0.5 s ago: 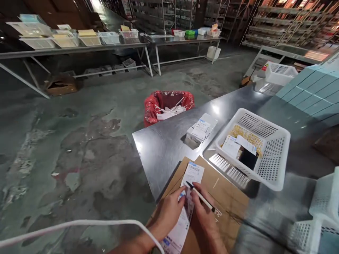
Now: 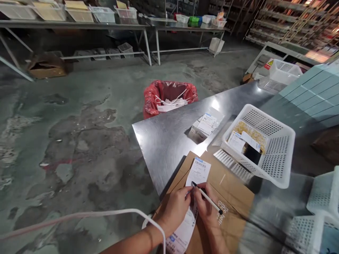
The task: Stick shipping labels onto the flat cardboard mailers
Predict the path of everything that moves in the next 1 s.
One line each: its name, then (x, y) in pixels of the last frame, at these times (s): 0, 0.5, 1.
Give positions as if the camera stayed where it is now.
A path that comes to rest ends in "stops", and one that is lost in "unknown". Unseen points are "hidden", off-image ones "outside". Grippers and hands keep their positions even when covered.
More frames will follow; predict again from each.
white pen with black ends: (207, 198) (209, 201) (213, 203)

